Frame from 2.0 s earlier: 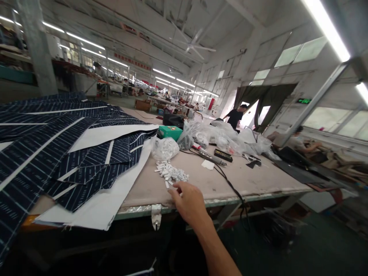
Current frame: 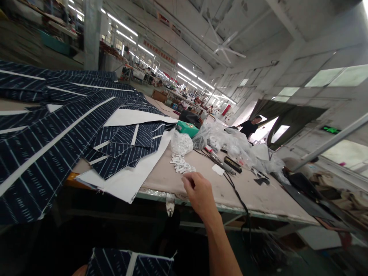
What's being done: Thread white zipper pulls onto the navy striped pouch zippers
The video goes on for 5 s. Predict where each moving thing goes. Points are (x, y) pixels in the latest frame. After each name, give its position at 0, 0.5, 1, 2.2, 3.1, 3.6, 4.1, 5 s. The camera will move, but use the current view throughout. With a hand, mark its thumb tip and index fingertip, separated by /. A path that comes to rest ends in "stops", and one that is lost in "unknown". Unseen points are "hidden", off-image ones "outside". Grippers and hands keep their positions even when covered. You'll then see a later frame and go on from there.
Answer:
navy striped zippered pouch panel: hidden hidden outside (163, 254) (161, 237) (163, 236) (164, 233) (165, 231)
white zipper pull: (184, 177) (166, 214) (171, 213) stops
right hand: (185, 181)/(182, 181) (168, 217)/(166, 219) (196, 249)/(175, 228) (176, 263)/(173, 262) (176, 224)/(175, 245) (176, 224)/(175, 245) (176, 221)/(174, 241) (175, 219)/(171, 238)

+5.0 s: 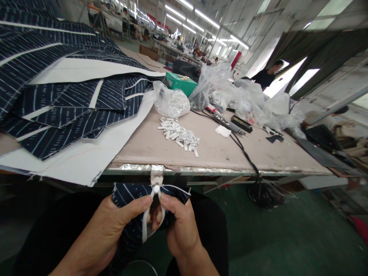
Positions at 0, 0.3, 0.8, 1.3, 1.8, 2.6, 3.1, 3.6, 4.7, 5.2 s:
navy striped zippered pouch panel: (147, 213) (147, 213) (147, 212) (146, 214) (147, 214) (148, 212) (148, 209) (148, 207) (147, 212) (148, 205)
left hand: (158, 195)/(151, 210) (158, 194)/(150, 212) (157, 195)/(153, 204) (160, 198)/(157, 208) (158, 197)/(156, 206) (157, 196)/(156, 203) (159, 192)/(149, 210) (161, 192)/(154, 203) (159, 197)/(154, 203) (161, 192)/(151, 207)
right hand: (161, 196)/(157, 218) (159, 196)/(155, 212) (162, 198)/(160, 218) (161, 199)/(155, 212) (162, 197)/(158, 215) (160, 197)/(157, 203) (161, 192)/(154, 204) (160, 193)/(153, 204) (160, 196)/(153, 202) (160, 189)/(152, 198)

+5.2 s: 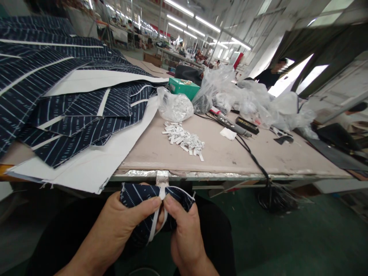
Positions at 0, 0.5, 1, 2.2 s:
navy striped zippered pouch panel: (154, 212) (157, 222) (156, 224) hidden
right hand: (166, 196)/(158, 206) (171, 217)/(166, 209) (167, 212)/(164, 215) unknown

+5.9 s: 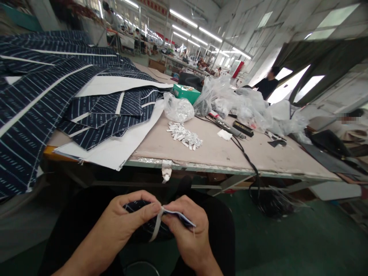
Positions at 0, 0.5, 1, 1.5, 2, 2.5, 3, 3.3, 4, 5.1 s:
navy striped zippered pouch panel: (155, 220) (157, 210) (159, 199) (159, 193) (159, 192) (160, 191) (162, 189) (162, 186) (162, 187) (163, 191)
left hand: (162, 202)/(156, 209) (158, 198)/(156, 209) (163, 182)/(163, 192) (165, 180)/(163, 192) (166, 180)/(165, 189) (166, 179)/(164, 189) (168, 178)/(162, 188) (171, 177)/(164, 188) (168, 175)/(166, 189) (169, 179)/(165, 185)
right hand: (164, 216)/(159, 215) (159, 218)/(159, 219) (174, 184)/(174, 201) (171, 184)/(173, 196) (169, 182)/(172, 192) (170, 182)/(173, 193) (169, 180)/(170, 193) (170, 177)/(170, 190) (168, 179)/(165, 188) (168, 177)/(170, 191)

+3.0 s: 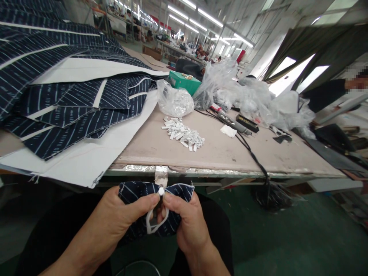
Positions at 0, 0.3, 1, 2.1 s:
right hand: (164, 197)/(165, 214) (164, 193)/(165, 211) (163, 195)/(159, 207) (162, 194)/(166, 209)

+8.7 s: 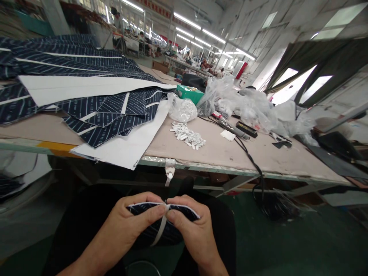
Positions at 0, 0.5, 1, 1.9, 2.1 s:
navy striped zippered pouch panel: (161, 222) (161, 204) (160, 195) (163, 192) (163, 190)
left hand: (167, 203)/(162, 210) (164, 200)/(163, 204) (163, 177)/(153, 198) (169, 178)/(166, 191) (170, 176)/(163, 194)
right hand: (166, 212)/(165, 207) (165, 207)/(167, 200) (180, 184)/(177, 205) (174, 181)/(173, 198) (173, 180)/(174, 198)

